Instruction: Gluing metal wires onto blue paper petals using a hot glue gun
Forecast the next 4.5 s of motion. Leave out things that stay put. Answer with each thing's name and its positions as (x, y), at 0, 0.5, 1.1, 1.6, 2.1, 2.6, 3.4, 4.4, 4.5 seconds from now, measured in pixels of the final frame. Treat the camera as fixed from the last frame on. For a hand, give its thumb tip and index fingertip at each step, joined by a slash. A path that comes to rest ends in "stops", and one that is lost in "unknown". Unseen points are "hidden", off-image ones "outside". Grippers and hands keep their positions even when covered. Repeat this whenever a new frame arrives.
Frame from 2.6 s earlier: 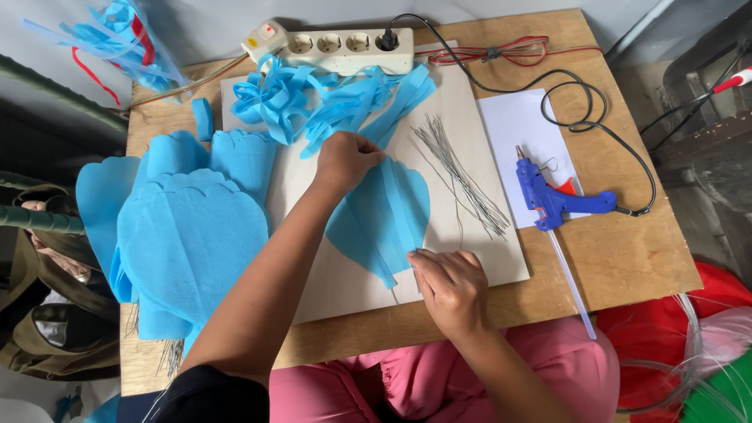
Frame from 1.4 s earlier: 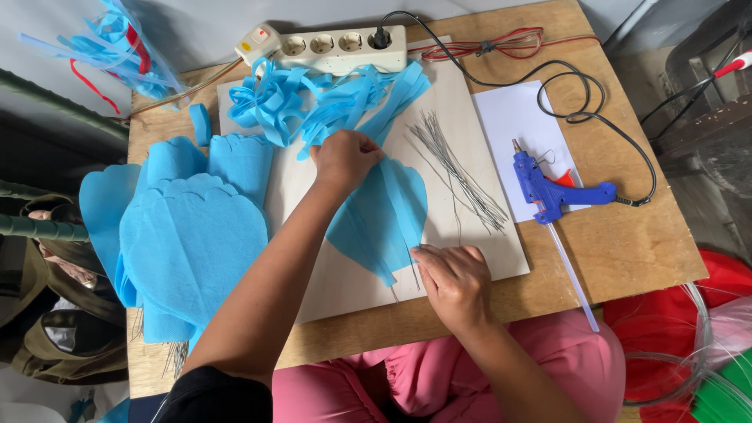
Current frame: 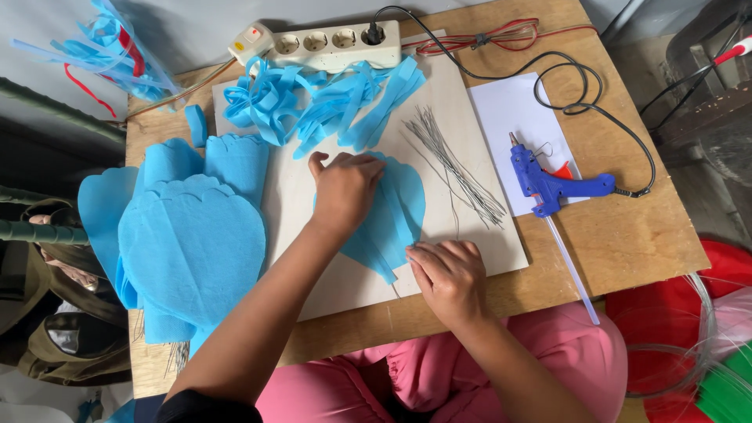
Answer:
narrow blue paper strip: (397, 207) (399, 209) (397, 210) (398, 213) (399, 222) (402, 221) (403, 217) stops
left hand: (381, 173)/(385, 169) (383, 183)/(384, 167) (385, 185)/(380, 167) (388, 186)/(381, 166) (387, 178)/(368, 156) (388, 184)/(370, 146) (389, 183)/(369, 148) (363, 176)/(380, 163) (364, 176)/(382, 165)
right hand: (411, 256)/(406, 251) (408, 257)/(406, 253) (407, 256)/(405, 252) (408, 256)/(408, 254) (408, 197)/(393, 179) (411, 181)/(384, 162) (412, 163)/(394, 160) (418, 180)/(391, 167) (412, 188)/(387, 167)

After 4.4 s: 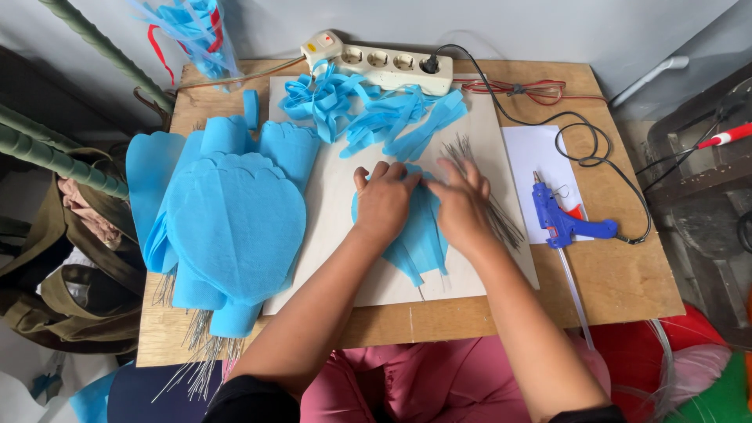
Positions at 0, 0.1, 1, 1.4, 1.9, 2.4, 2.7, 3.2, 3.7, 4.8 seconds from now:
blue hot glue gun: (557, 220) (557, 220) (557, 220) (557, 220) (557, 220) (557, 220) (557, 220) (557, 220) (565, 221) (518, 224)
narrow blue paper strip: (431, 229) (429, 229) (431, 230) (436, 229) (430, 234) (429, 226) (432, 201) (429, 188) (424, 187) (436, 183)
left hand: (402, 187)/(419, 178) (402, 187)/(420, 180) (409, 204)/(428, 199) (412, 203)/(434, 202) (401, 208)/(422, 210) (405, 206)/(428, 208) (411, 210)/(426, 207) (427, 193)/(424, 192) (424, 189)/(415, 198) (421, 213)/(423, 201)
right hand: (447, 200)/(424, 185) (441, 206)/(422, 184) (489, 236)/(469, 200) (541, 234)/(531, 213) (447, 272)/(443, 271) (443, 263)/(440, 262) (449, 198)/(445, 195) (552, 200)/(535, 169) (589, 238)/(574, 208) (516, 244)/(507, 238)

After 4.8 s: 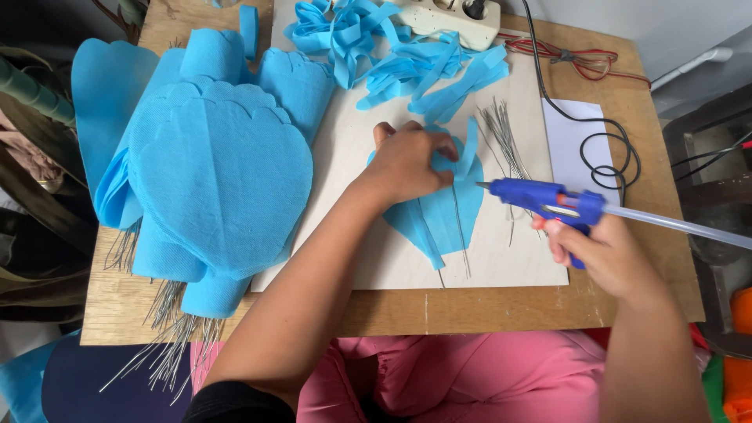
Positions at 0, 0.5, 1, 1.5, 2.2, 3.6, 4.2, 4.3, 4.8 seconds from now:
blue hot glue gun: (557, 206) (582, 220) (523, 189) (514, 181) (517, 181) (517, 192) (514, 195) (518, 196) (524, 202)
narrow blue paper strip: (469, 147) (464, 138) (461, 133) stops
left hand: (445, 180)/(448, 166) (449, 163)/(445, 162) (444, 154)/(446, 152) stops
right hand: (552, 228)/(539, 220) (579, 245)/(561, 235) (514, 210)/(517, 211) (501, 201)/(507, 203) (507, 200)/(519, 214) (507, 214)/(514, 209) (503, 217)/(514, 216) (506, 218)/(515, 214) (513, 223)/(523, 221)

